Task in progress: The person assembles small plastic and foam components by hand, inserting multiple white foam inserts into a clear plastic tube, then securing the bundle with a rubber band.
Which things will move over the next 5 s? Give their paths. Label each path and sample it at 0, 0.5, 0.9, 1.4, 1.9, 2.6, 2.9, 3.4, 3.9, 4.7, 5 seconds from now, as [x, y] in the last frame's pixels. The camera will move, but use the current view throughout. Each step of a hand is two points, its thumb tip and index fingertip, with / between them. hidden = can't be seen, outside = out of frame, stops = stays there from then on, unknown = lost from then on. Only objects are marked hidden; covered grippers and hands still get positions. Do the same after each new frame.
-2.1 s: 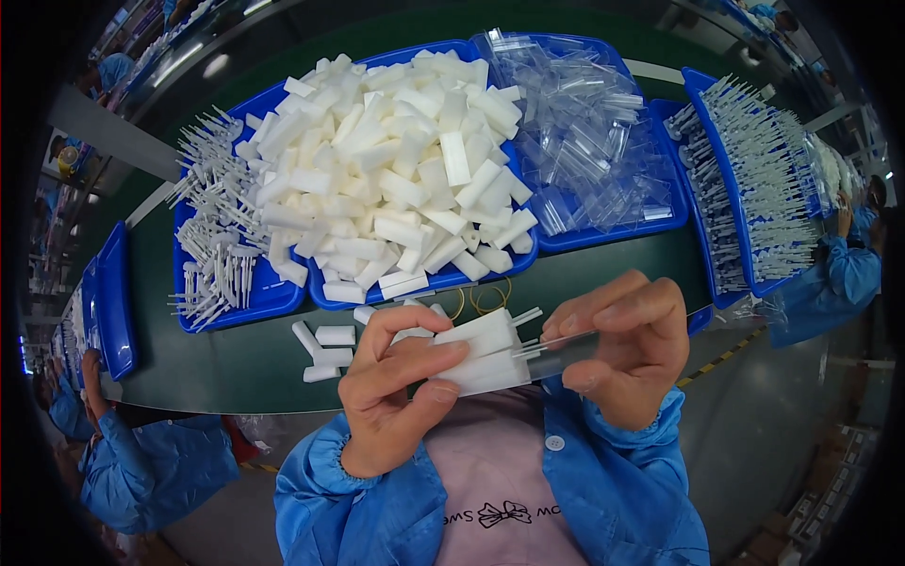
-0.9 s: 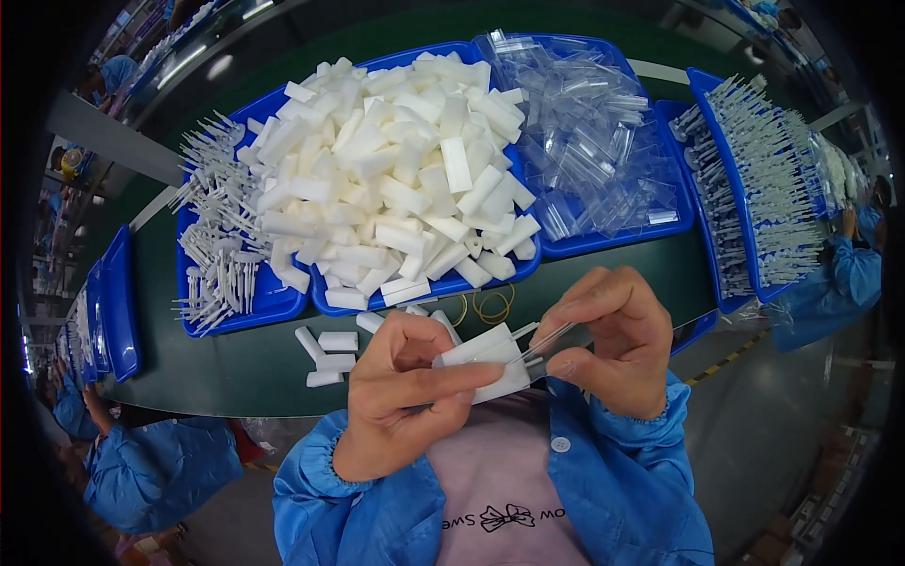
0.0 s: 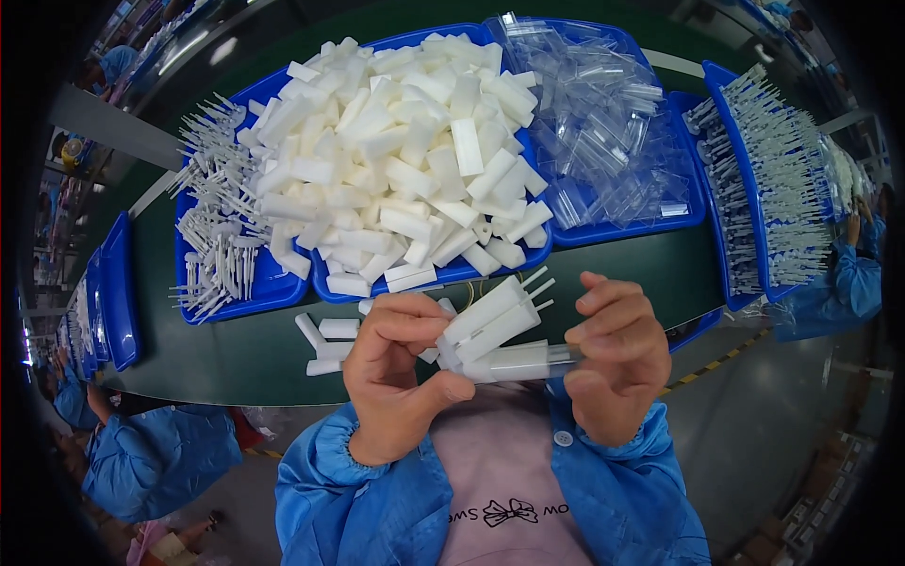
pronged holder with white foam inserts: [492, 337] [504, 355] [485, 332] [439, 299] [487, 322] [485, 328] [482, 324] [477, 339] [459, 342] [508, 327] [519, 339]
clear plastic sleeve: [544, 361] [519, 380] [511, 355] [455, 323] [511, 341] hidden hidden hidden hidden hidden hidden
clear plastic sleeve: hidden hidden hidden hidden [638, 270] [553, 286] [567, 290] [557, 326] [534, 345] [567, 329] [547, 354]
left hand: [481, 398]/[440, 322] [495, 438]/[406, 282] [471, 404]/[386, 259] [412, 349]/[364, 250] [476, 380]/[445, 297] [482, 379]/[466, 329] [477, 374]/[466, 327] [473, 374]/[461, 332] [465, 358]/[449, 330] [479, 375]/[450, 307] [497, 392]/[464, 314]
right hand: [550, 379]/[582, 353] [540, 391]/[567, 369] [562, 324]/[571, 280] [571, 177]/[567, 152] [650, 284]/[663, 211] [566, 269]/[534, 263] [571, 298]/[557, 257] [560, 338]/[575, 293] [543, 357]/[566, 318] [611, 325]/[618, 292] [595, 345]/[603, 313]

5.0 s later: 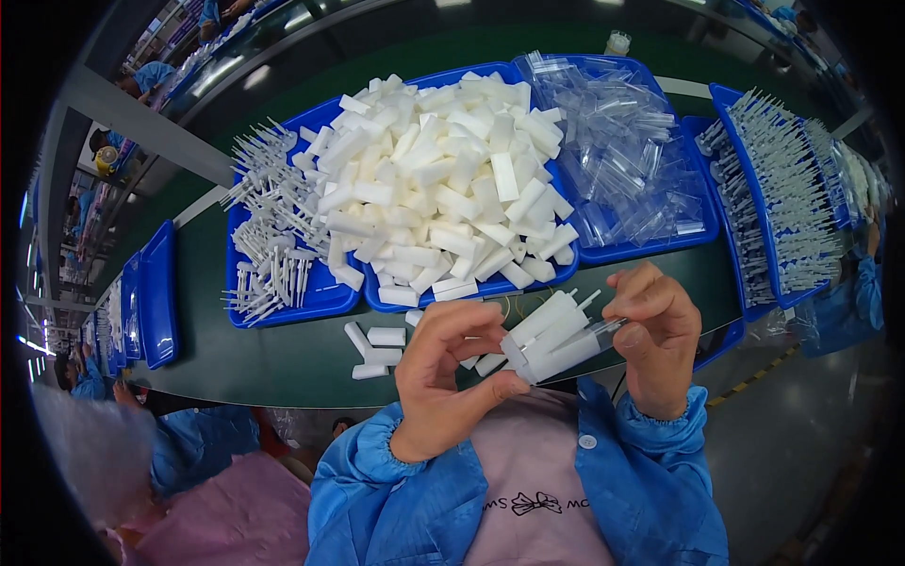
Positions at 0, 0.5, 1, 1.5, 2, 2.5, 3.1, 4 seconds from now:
pronged holder with white foam inserts: [549, 338] [549, 345] [524, 326] [507, 313] [521, 334] [525, 332] [526, 329] [556, 343]
clear plastic sleeve: hidden hidden hidden [620, 172] [576, 274] [585, 293] [569, 306] [564, 355]
left hand: [529, 387]/[502, 315] [536, 391]/[491, 301] [507, 372]/[483, 303] [480, 359]/[451, 290] [494, 377]/[480, 323] [497, 377]/[497, 326] [500, 373]/[504, 328] [522, 382]/[510, 329]
right hand: [613, 340]/[620, 314] [584, 349]/[595, 327] [591, 253]/[596, 221] [629, 224]/[639, 181] [589, 274]/[594, 234] [598, 304]/[603, 258] [567, 333]/[581, 285] [596, 354]/[609, 335]

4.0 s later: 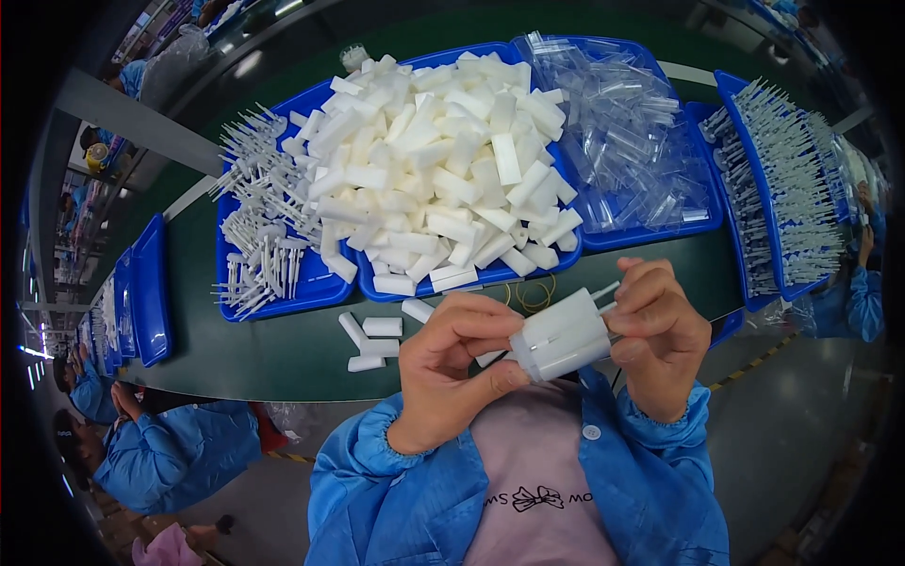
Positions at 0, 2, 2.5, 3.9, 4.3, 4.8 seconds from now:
pronged holder with white foam inserts: [561, 337] [541, 325] [534, 331] [521, 342] [551, 343] [571, 369]
clear plastic sleeve: hidden [613, 287] [593, 288] [586, 302] [602, 309] [624, 338]
left hand: [525, 378]/[513, 322] [511, 359]/[515, 305] [514, 368]/[512, 321] [504, 374]/[490, 324] [528, 386]/[530, 325] [540, 408]/[560, 357]
right hand: [604, 349]/[617, 329] [644, 275]/[636, 242] [622, 274]/[607, 256] [605, 306]/[600, 273] [620, 309]/[617, 273] [638, 339]/[640, 300]

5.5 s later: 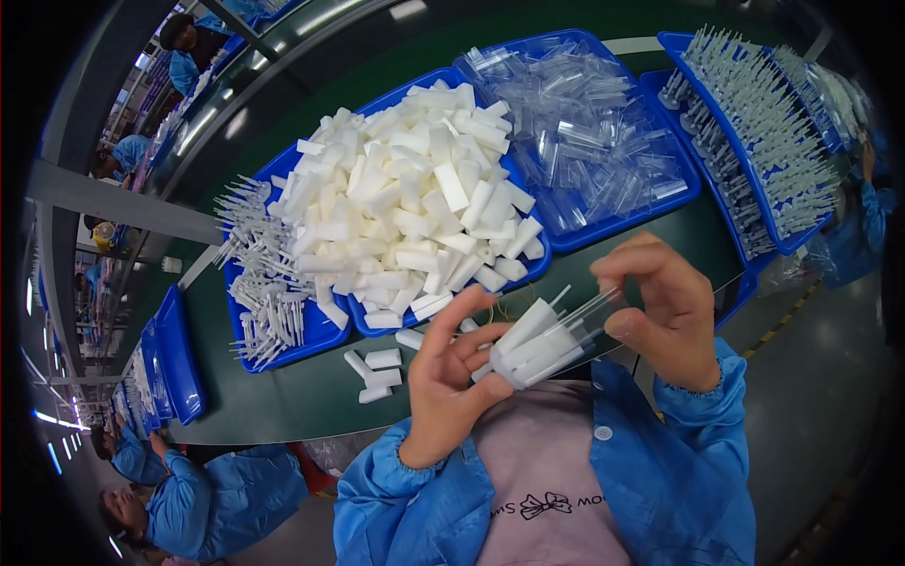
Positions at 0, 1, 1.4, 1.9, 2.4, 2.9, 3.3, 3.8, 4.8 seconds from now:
pronged holder with white foam inserts: [534, 347] [543, 364] [512, 335] [486, 330] [506, 340] [503, 336] [506, 336] [505, 335] [511, 342]
clear plastic sleeve: [588, 320] [552, 375] hidden hidden hidden hidden hidden hidden hidden
clear plastic sleeve: hidden hidden hidden [565, 153] [555, 289] [614, 282] [593, 278] [552, 292] [540, 322]
left hand: [517, 383]/[473, 295] [532, 411]/[502, 354] [504, 389]/[460, 311] [486, 375]/[432, 314] [500, 383]/[471, 333] [494, 383]/[468, 337] [495, 376]/[470, 330] [495, 381]/[482, 338] [510, 383]/[465, 312]
right hand: [597, 338]/[591, 294] [570, 393]/[591, 359] [567, 308]/[567, 264] [590, 197]/[589, 140] [568, 296]/[575, 226] [637, 305]/[621, 259] [613, 278]/[612, 245] [555, 292]/[558, 250] [546, 358]/[544, 276]

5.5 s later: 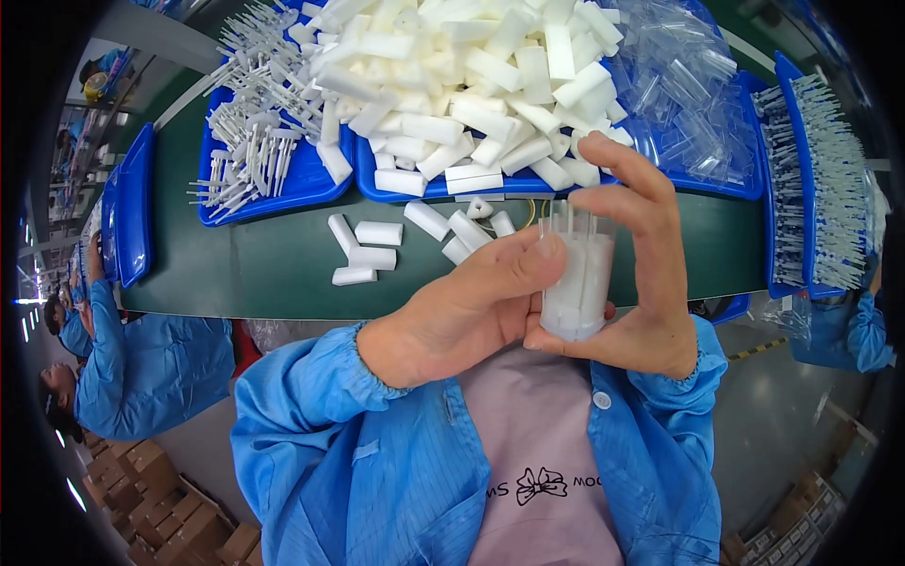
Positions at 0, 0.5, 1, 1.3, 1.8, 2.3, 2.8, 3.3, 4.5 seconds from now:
pronged holder with white foam inserts: [577, 276] [560, 285] [549, 285] [544, 283] [535, 280] [380, 218] [437, 245] [547, 252] [550, 376]
yellow rubber band: hidden hidden hidden hidden hidden [564, 218] [561, 215] [576, 241] [550, 340]
left hand: [572, 257]/[597, 241] [579, 253]/[609, 259] [575, 256]/[590, 245] [588, 279]/[598, 272] [578, 283]/[589, 256] [460, 250]/[438, 194] [517, 282]/[491, 187] [587, 281]/[580, 225] [572, 419]/[606, 382]
right hand: [543, 315]/[577, 193] [550, 341]/[573, 220] [554, 317]/[547, 229] [549, 325]/[546, 229] [553, 331]/[548, 235] [573, 244]/[573, 232] [570, 237]/[574, 229] [596, 239]/[604, 237] [597, 419]/[598, 406]

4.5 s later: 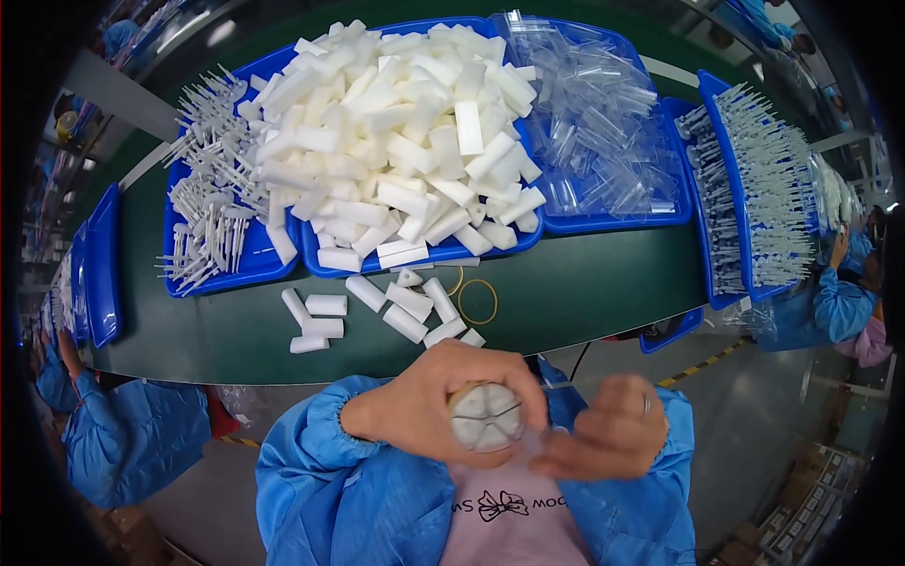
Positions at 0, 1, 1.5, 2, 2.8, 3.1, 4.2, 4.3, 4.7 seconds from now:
pronged holder with white foam inserts: [485, 417] [556, 365] [582, 300] [577, 296] [585, 290] [626, 26] outside stops
yellow rubber band: [481, 386] [555, 323] [579, 300] hidden hidden [660, 52] hidden hidden hidden
bare white pronged holder: hidden hidden hidden hidden [194, 205] [174, 236] [174, 251] [164, 261] [155, 300]
left hand: [511, 452]/[535, 418] [525, 375]/[543, 312] [450, 346]/[474, 321] [278, 299]/[282, 286] [224, 211]/[215, 203] [145, 238]/[153, 227] [153, 291]/[147, 254] [147, 304]/[141, 262] [139, 344]/[135, 296]
right hand: [539, 450]/[538, 439] [543, 362]/[543, 327] [566, 318]/[579, 271] [572, 304]/[582, 282] [600, 291]/[611, 271] [663, 77]/[659, 22] [537, 74]/[527, 66] [533, 86]/[525, 77] [536, 106]/[537, 98]

